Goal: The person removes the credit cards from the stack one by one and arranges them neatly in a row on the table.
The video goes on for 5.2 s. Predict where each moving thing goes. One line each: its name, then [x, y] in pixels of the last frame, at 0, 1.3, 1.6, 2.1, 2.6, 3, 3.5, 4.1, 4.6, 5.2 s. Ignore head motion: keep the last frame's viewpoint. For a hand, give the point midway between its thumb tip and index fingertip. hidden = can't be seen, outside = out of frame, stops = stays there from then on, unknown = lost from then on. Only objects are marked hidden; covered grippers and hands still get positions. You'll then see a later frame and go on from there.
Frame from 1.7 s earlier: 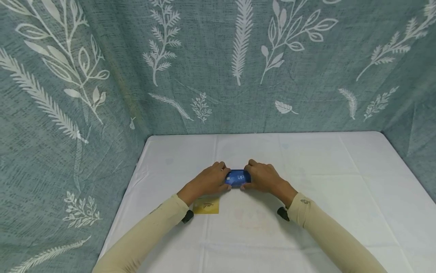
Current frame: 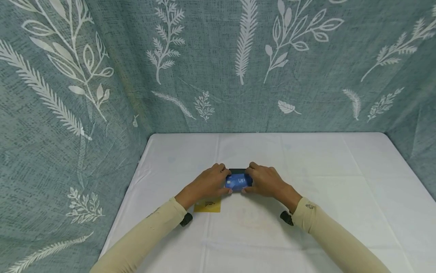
blue VIP card: [237, 182] [237, 184] [237, 185] [238, 186] [238, 188] [238, 190] [238, 190] [237, 193] stops
left hand: [222, 182] [223, 184] [223, 185] [223, 185] [223, 187] [222, 189] [223, 190] [222, 193] stops
right hand: [235, 181] [235, 184] [235, 185] [235, 186] [235, 187] [235, 189] [235, 190] [234, 192] [234, 193] [233, 196]

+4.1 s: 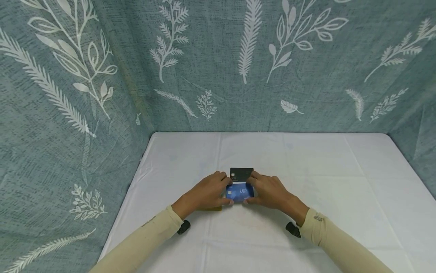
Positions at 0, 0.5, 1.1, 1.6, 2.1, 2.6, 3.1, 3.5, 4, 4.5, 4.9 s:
right hand: [236, 191] [236, 193] [235, 195] [236, 196] [235, 198] stops

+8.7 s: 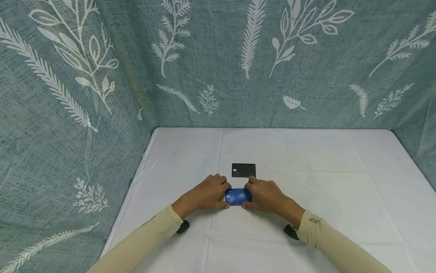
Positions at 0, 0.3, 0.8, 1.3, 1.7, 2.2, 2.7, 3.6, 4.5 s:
left hand: [222, 196] [221, 195] [221, 196] [221, 195] [221, 195] [221, 195] [221, 195] [223, 184] [226, 172]
right hand: [234, 196] [235, 196] [235, 196] [234, 196] [235, 196] [234, 196] [235, 196] [237, 186] [241, 172]

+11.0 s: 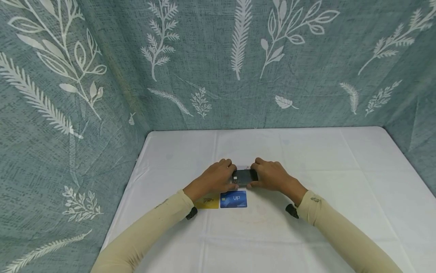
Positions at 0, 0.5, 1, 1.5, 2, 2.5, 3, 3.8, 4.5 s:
black chip card: [245, 177] [246, 178] [246, 180] [247, 181] [249, 183] [249, 183] [251, 185] [252, 188] [254, 191]
left hand: [228, 178] [228, 179] [229, 180] [230, 182] [231, 184] [232, 184] [234, 185] [235, 187] [236, 191]
right hand: [240, 177] [241, 178] [243, 180] [243, 182] [244, 184] [245, 184] [247, 185] [248, 188] [250, 191]

